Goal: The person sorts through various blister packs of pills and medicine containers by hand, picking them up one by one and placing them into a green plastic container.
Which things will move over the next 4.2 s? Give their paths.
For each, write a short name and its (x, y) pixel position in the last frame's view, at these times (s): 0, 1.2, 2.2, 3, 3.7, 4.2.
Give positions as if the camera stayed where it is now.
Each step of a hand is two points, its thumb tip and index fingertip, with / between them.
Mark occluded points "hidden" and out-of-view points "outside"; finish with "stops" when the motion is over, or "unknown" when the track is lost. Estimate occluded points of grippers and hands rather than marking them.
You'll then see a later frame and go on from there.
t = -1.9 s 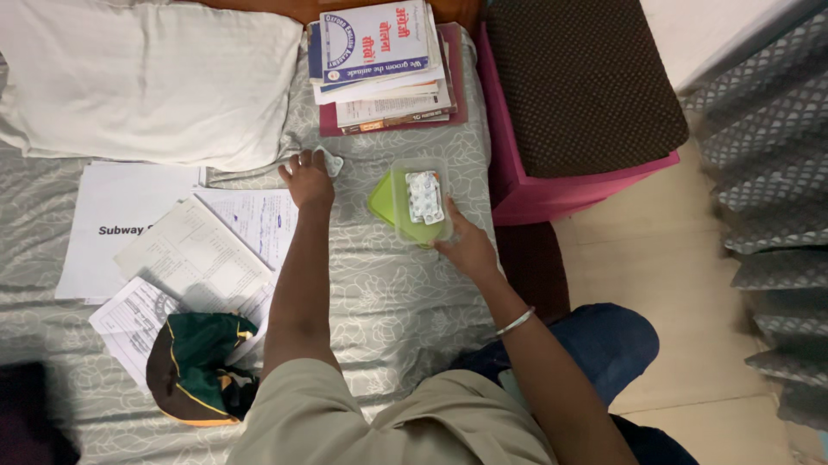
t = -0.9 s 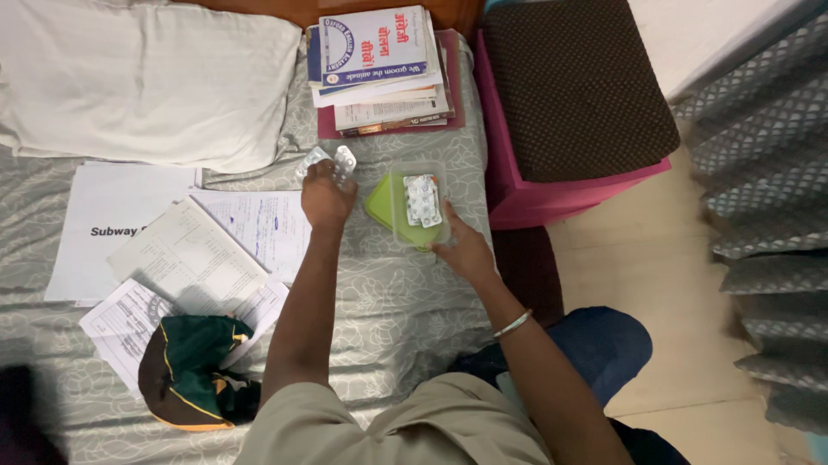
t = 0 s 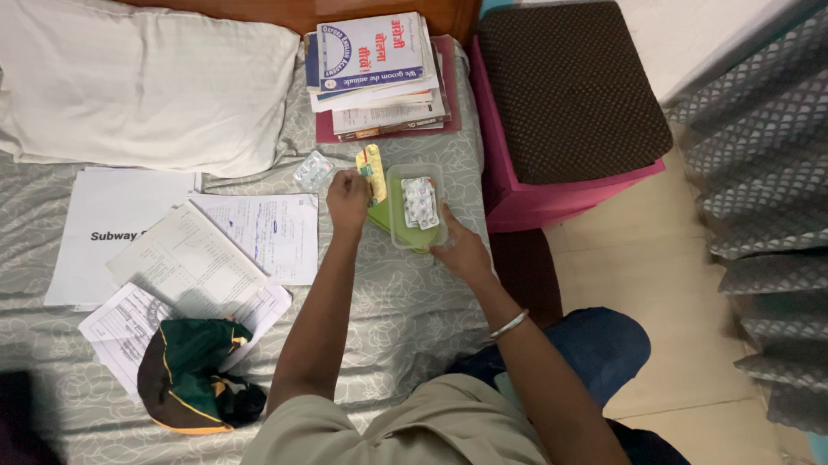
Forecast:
yellow-backed blister pack: (371, 173) (410, 187) (432, 193) (428, 192) (420, 190) (413, 214)
left hand: (359, 176)/(363, 179) (400, 196)/(398, 186) (432, 210)/(424, 197) (429, 212)/(421, 194) (427, 199)/(411, 175) (380, 176)/(360, 150)
right hand: (425, 251)/(446, 199) (437, 211)/(447, 180) (449, 205)/(450, 188) (426, 211)/(436, 195) (438, 202)/(439, 175) (410, 180)/(407, 162)

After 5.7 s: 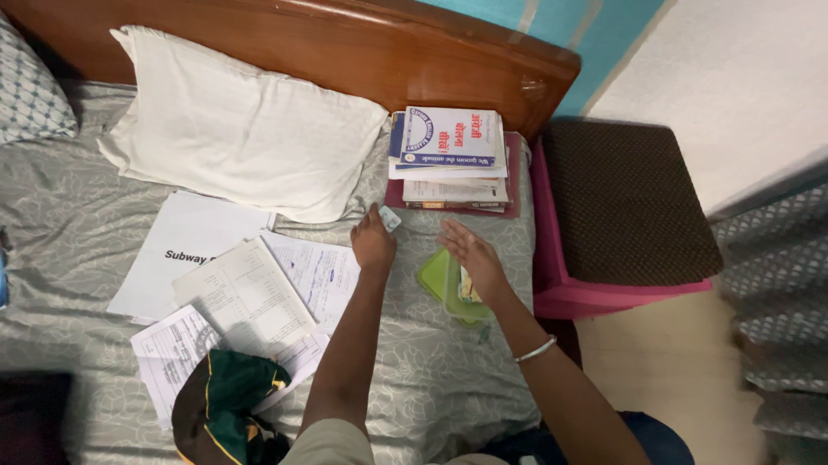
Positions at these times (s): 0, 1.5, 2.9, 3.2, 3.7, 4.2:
clear plastic container: (467, 287) (467, 287) (514, 278) (549, 279) (569, 296) (572, 308)
green plastic lid: (446, 283) (446, 283) (446, 283) (446, 283) (476, 288) (469, 283)
small silver blister pack: (387, 218) (489, 263) (479, 305) stops
left hand: (387, 235)/(374, 204) (498, 270)/(461, 230) (441, 264)/(432, 246) (482, 302)/(483, 286) (497, 320)/(501, 301) (490, 308)/(496, 290)
right hand: (469, 232)/(451, 221) (537, 271)/(533, 258) (526, 297)/(528, 290) (554, 299)/(556, 293) (570, 313)/(570, 307) (568, 318)/(568, 313)

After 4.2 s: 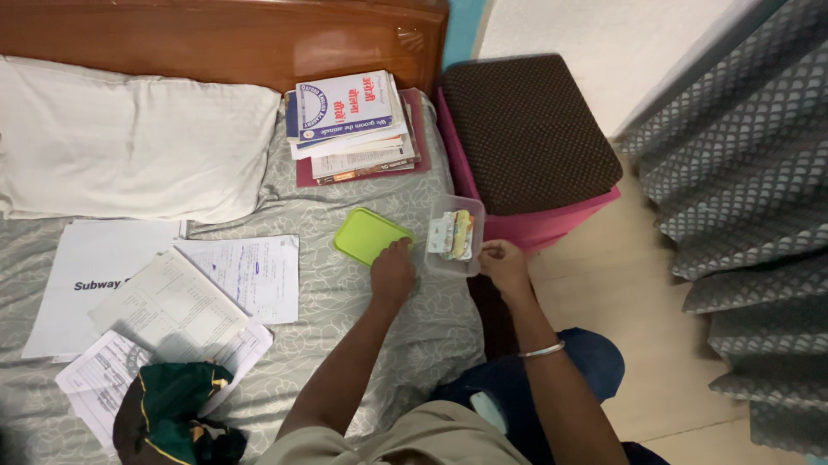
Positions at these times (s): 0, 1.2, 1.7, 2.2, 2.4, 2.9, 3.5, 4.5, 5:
clear plastic container: (454, 235) (396, 276) stops
green plastic lid: (373, 239) (336, 232) (338, 234) (336, 219) (348, 214) (412, 232) (416, 234) (418, 226) (410, 235)
left hand: (405, 259)/(407, 241) (371, 243)/(335, 235) (372, 234)/(317, 218) (371, 230)/(322, 211) (381, 226)/(334, 206) (423, 234)/(404, 211) (406, 227)/(409, 211) (395, 229)/(390, 198) (386, 236)/(378, 219)
right hand: (480, 251)/(480, 247) (448, 255)/(446, 252) (457, 249)/(452, 247) (448, 242)/(442, 240) (445, 241)/(439, 239) (439, 237)/(429, 234) (442, 241)/(433, 238) (448, 231)/(447, 219) (443, 233)/(443, 218)

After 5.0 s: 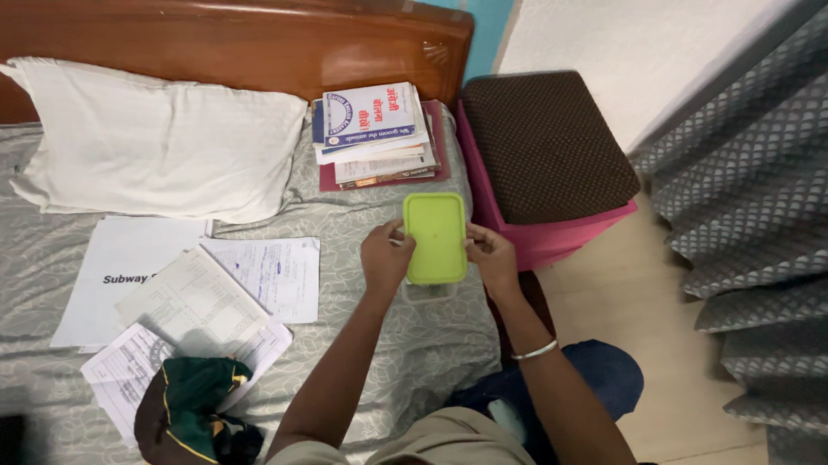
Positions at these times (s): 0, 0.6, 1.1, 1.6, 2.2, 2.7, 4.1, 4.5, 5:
clear plastic container: (431, 283) (431, 283) (432, 265) (435, 263) (438, 262) (434, 269) (436, 274) stops
green plastic lid: (435, 238) (430, 256) (429, 262) (429, 261) (428, 262) (426, 267) (431, 273) stops
left hand: (410, 239)/(403, 222) (408, 256)/(398, 238) (407, 262)/(397, 242) (408, 259)/(399, 238) (400, 262)/(394, 243) (404, 268)/(396, 264) (413, 264)/(405, 233) (417, 272)/(411, 246) (415, 273)/(398, 266)
right hand: (465, 238)/(465, 223) (456, 261)/(459, 244) (454, 266)/(458, 247) (454, 265)/(458, 248) (452, 268)/(453, 247) (451, 275)/(455, 274) (453, 274)/(455, 244) (455, 279)/(456, 246) (457, 273)/(455, 265)

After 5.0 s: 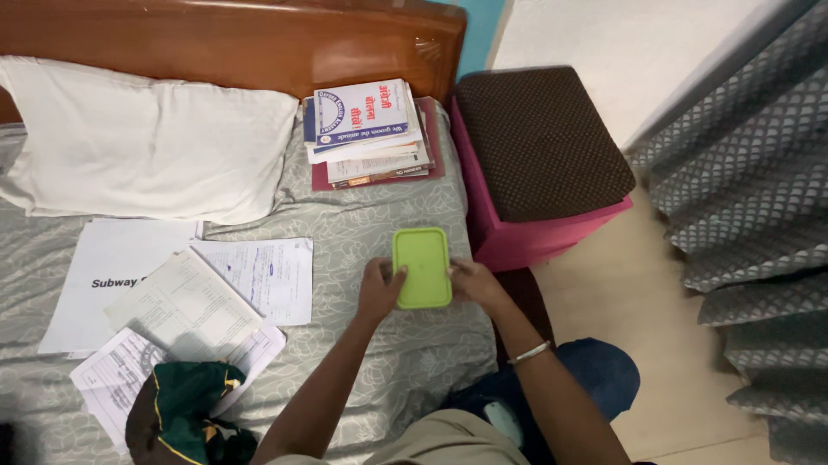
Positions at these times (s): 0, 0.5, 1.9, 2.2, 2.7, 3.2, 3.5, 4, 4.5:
clear plastic container: (422, 273) (425, 262) (573, 142) (584, 125) (587, 105) (577, 106) (581, 106) (579, 109) (577, 118)
green plastic lid: (422, 267) (425, 257) (575, 135) (586, 119) (589, 99) (579, 101) (583, 100) (580, 102) (577, 110)
left hand: (405, 269)/(389, 262) (405, 269)/(395, 247) (545, 145)/(538, 137) (554, 133)/(548, 123) (553, 122)/(547, 113) (553, 126)/(543, 115) (559, 131)/(547, 119) (576, 148)/(545, 113) (592, 192)/(581, 168)
right hand: (448, 269)/(446, 261) (448, 271)/(450, 249) (589, 166)/(581, 157) (601, 149)/(591, 142) (592, 132)/(591, 116) (587, 131)/(584, 122) (591, 132)/(585, 127) (595, 141)/(591, 137) (634, 169)/(622, 168)

